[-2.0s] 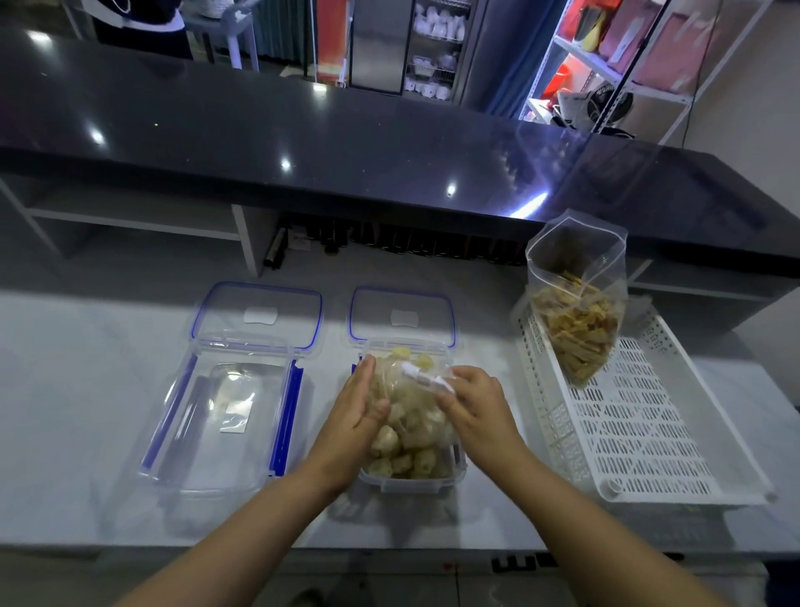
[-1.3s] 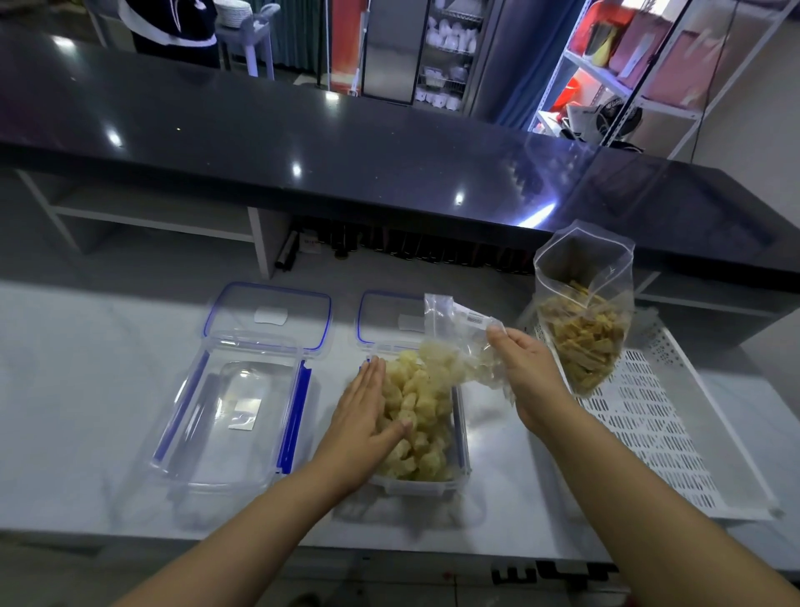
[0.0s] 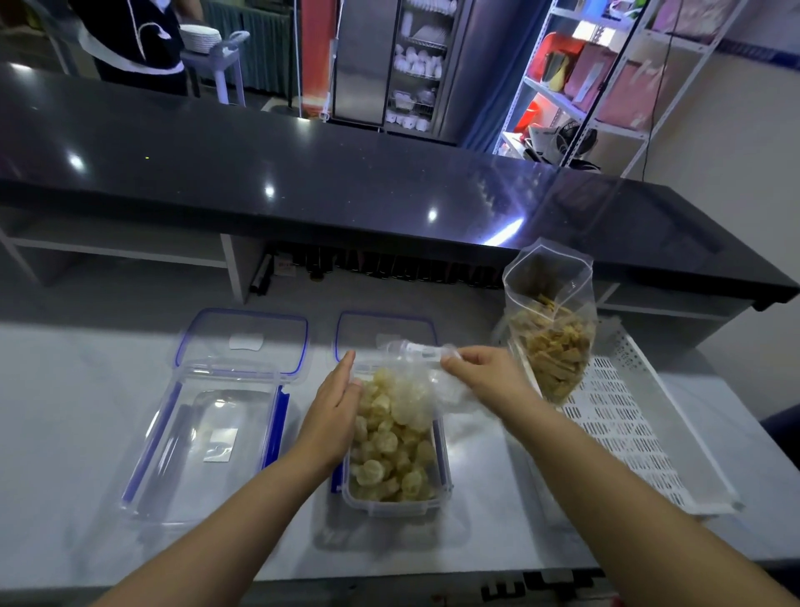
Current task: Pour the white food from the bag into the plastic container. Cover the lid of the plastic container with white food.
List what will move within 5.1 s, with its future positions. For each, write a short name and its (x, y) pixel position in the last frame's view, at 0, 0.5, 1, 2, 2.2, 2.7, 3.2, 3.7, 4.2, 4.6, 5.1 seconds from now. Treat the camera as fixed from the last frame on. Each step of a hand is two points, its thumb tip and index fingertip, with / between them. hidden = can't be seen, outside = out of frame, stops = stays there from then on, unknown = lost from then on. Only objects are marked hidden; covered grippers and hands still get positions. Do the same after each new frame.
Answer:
clear plastic bag for white food: (425, 379) (397, 433) (375, 391) (510, 395) (579, 417) (625, 429) (605, 437) stops
clear lid with blue rim: (386, 339) (386, 339) (386, 339) (386, 339) (386, 339) (386, 339) (386, 339) (386, 339) (386, 339) (397, 313) (397, 363)
left hand: (356, 377)/(351, 347) (349, 376)/(353, 352) (334, 381)/(335, 354) (481, 392)/(479, 394) (527, 398)/(522, 404) (617, 425)/(611, 378) (586, 401)/(580, 395) (379, 344)/(377, 331) (353, 338)/(342, 336) (350, 301)/(325, 294) (379, 340)/(373, 331)
right hand: (442, 360)/(441, 375) (410, 431)/(400, 418) (386, 393)/(377, 373) (517, 411)/(522, 377) (598, 420)/(607, 387) (645, 434)/(646, 395) (619, 415)/(611, 399) (452, 354)/(442, 351) (442, 355)/(443, 340) (449, 342)/(445, 319) (461, 404)/(456, 387)

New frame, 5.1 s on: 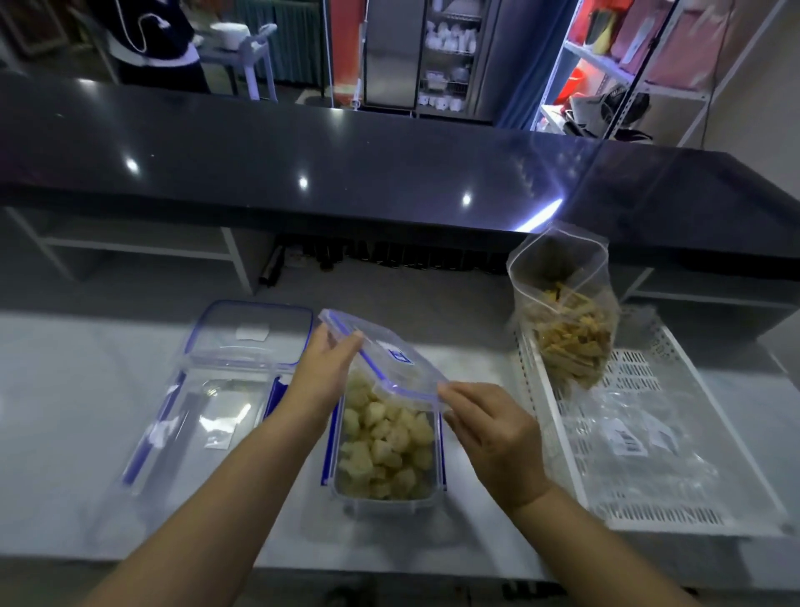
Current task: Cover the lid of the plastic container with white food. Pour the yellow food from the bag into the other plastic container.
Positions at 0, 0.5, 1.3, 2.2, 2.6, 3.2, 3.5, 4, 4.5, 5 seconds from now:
clear lid with blue rim: (388, 357) (386, 413) (389, 423) (389, 421) (388, 424) (390, 424) (399, 414) (403, 419) stops
clear zip bag for yellow food: (565, 308) (565, 308) (565, 308) (565, 308) (565, 308) (565, 308) (565, 308) (565, 308) (572, 318) (582, 312)
left hand: (361, 333)/(359, 324) (357, 409)/(334, 374) (358, 420)/(351, 382) (356, 425)/(333, 408) (356, 424)/(336, 396) (352, 418)/(341, 390) (364, 407)/(357, 383) (409, 368)/(391, 323) (614, 294)/(590, 268) (685, 196)/(682, 209)
right hand: (445, 403)/(444, 384) (398, 487)/(394, 475) (426, 424)/(433, 399) (426, 423)/(442, 411) (425, 425)/(431, 416) (426, 423)/(430, 414) (436, 413)/(435, 398) (472, 388)/(481, 369) (635, 398)/(624, 389) (637, 393)/(655, 363)

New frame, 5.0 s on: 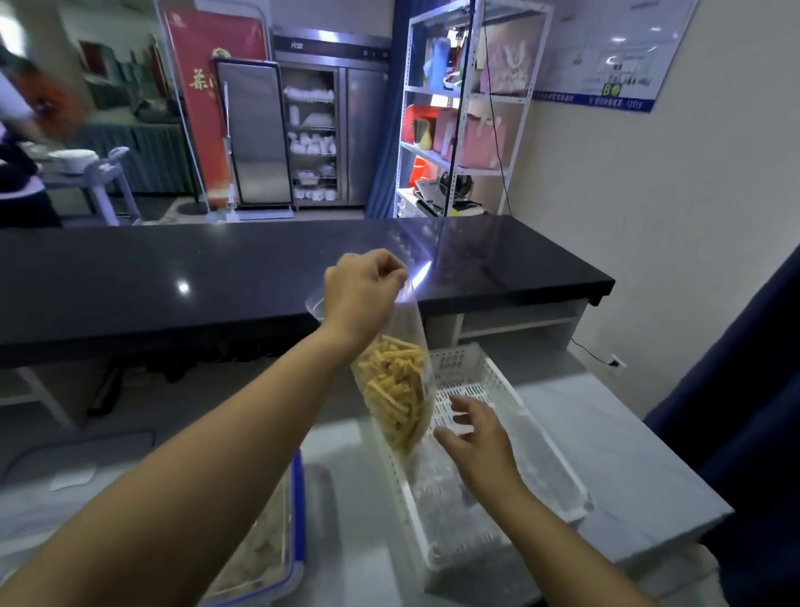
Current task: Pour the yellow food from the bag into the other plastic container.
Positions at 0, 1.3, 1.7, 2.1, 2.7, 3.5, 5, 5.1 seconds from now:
clear zip bag for yellow food: (390, 365) outside (48, 560) (79, 551) (85, 521) (82, 500) (68, 509) (65, 498)
yellow food sticks: (394, 388) (47, 530) (105, 555) (135, 547) (136, 516) (129, 495) (102, 522) (99, 511)
left hand: (402, 267)/(406, 276) outside outside outside outside outside outside outside
right hand: (435, 426)/(447, 395) (9, 505)/(46, 508) (57, 533)/(108, 530) (75, 520)/(138, 505) (31, 497)/(103, 464) (32, 474)/(116, 439) (23, 470)/(60, 461) (20, 459)/(42, 455)

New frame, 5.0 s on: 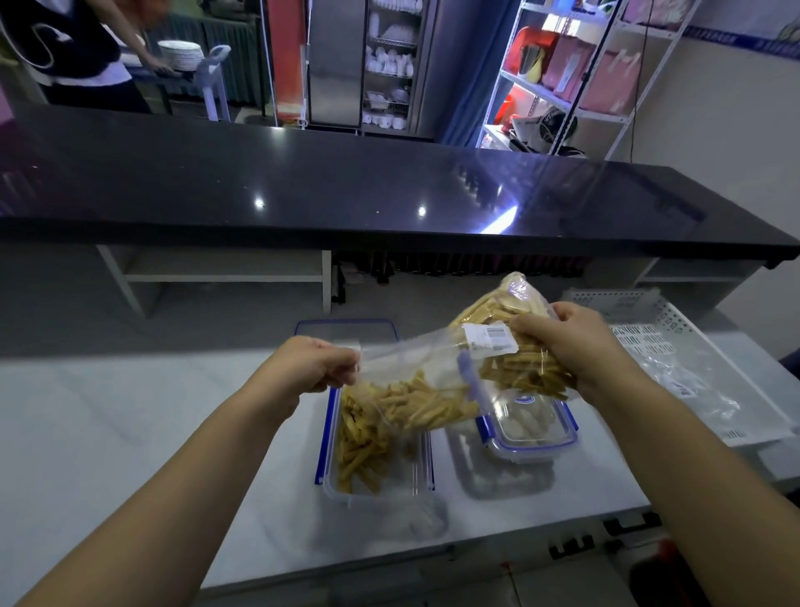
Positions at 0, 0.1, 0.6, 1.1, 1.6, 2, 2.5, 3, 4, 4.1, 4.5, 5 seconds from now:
clear zip bag for yellow food: (462, 360) (463, 352) (438, 361) (446, 352) (454, 365) (415, 373) (420, 387) (421, 413) (401, 395) (394, 393) (384, 396) (389, 378)
yellow food sticks: (469, 375) (469, 367) (436, 381) (440, 377) (446, 384) (414, 394) (412, 406) (410, 423) (396, 412) (392, 410) (384, 419) (382, 418)
left hand: (360, 354)/(360, 371) (360, 343)/(360, 360) (373, 332)/(373, 322) (415, 387)/(400, 339) (378, 386)/(386, 386) (323, 378)/(324, 383) (351, 382)/(362, 358) (366, 424)/(356, 433) (391, 397)/(370, 352) (382, 349)/(371, 334) (373, 320)/(381, 325) (368, 284)/(375, 289)
right hand: (508, 322)/(521, 321) (510, 313)/(525, 314) (465, 326)/(481, 323) (468, 315)/(479, 323) (482, 334)/(490, 342) (443, 350)/(452, 355) (445, 362)/(455, 361) (433, 387)/(446, 384) (415, 354)/(422, 372) (404, 347)/(412, 364) (390, 350)/(407, 342) (412, 337)/(436, 354)

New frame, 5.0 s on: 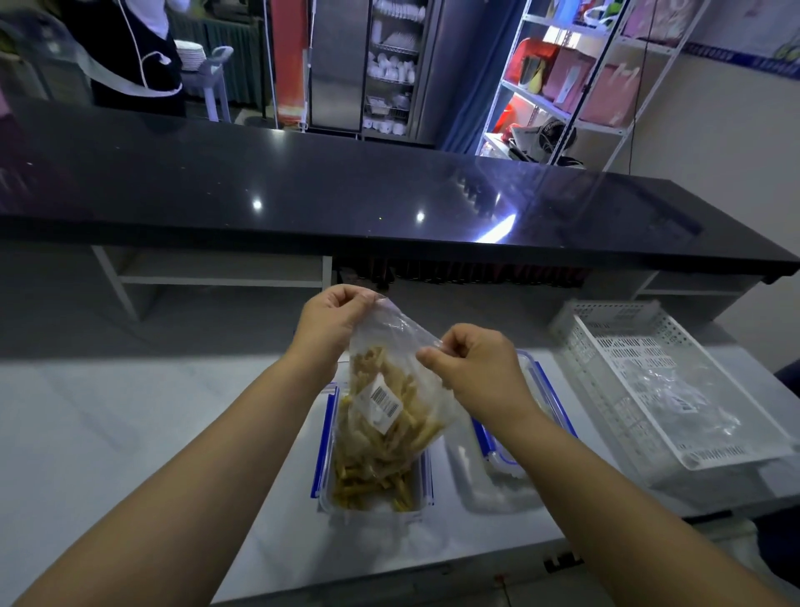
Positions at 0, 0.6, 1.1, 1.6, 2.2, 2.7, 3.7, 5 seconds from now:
clear zip bag for yellow food: (391, 390) (392, 385) (394, 379) (375, 394) (379, 412) (378, 405) (372, 459) (374, 371)
yellow food sticks: (384, 432) (383, 435) (384, 438) (376, 442) (376, 438) (358, 436) (348, 442) (352, 428)
left hand: (371, 292)/(379, 298) (369, 321)/(382, 330) (399, 312)/(402, 323) (374, 341)/(375, 336) (334, 382)/(332, 361) (324, 417)/(329, 394) (356, 480)/(353, 432) (356, 381)/(341, 333)
right hand: (416, 349)/(441, 367) (397, 371)/(429, 299) (373, 380)/(389, 348) (354, 393)/(395, 319) (369, 398)/(388, 372) (394, 370)/(402, 383) (362, 486)/(366, 423) (372, 330)/(380, 333)

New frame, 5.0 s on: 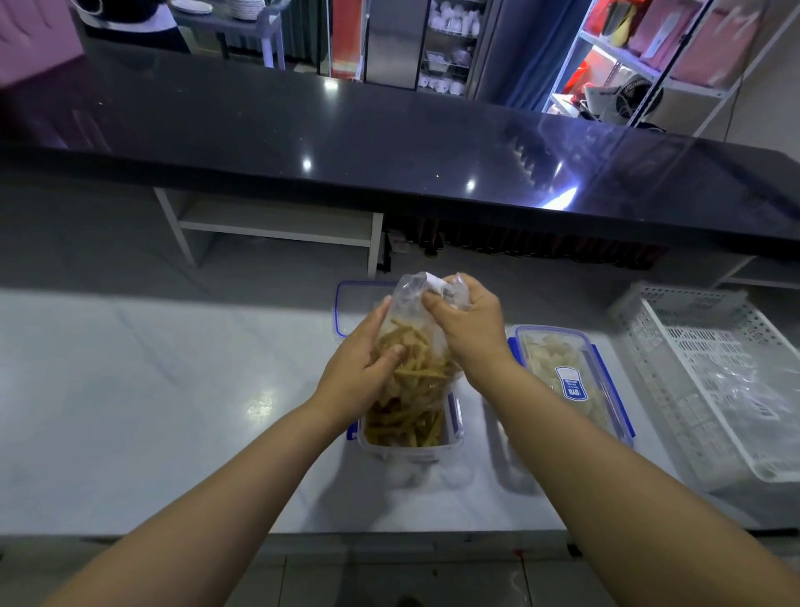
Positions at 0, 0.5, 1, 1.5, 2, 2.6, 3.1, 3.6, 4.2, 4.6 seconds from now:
clear zip bag for yellow food: (422, 335) (419, 372) (409, 374) (403, 346) (410, 357) (435, 323) (476, 325) (479, 337) (468, 329) (447, 326)
left hand: (403, 343)/(390, 293) (385, 351)/(385, 320) (362, 348)/(368, 324) (362, 350)/(365, 326) (358, 342)/(365, 323) (351, 331)/(360, 319) (377, 327)/(372, 305) (448, 333)/(450, 333) (402, 340)/(395, 324) (384, 380)/(371, 369)
right hand: (424, 292)/(432, 296) (421, 355)/(424, 347) (395, 393)/(418, 346) (397, 344)/(410, 329) (407, 346)/(412, 348) (443, 304)/(447, 298) (497, 305)/(477, 308) (530, 330)/(492, 327) (533, 304)/(512, 309) (510, 255)/(488, 266)

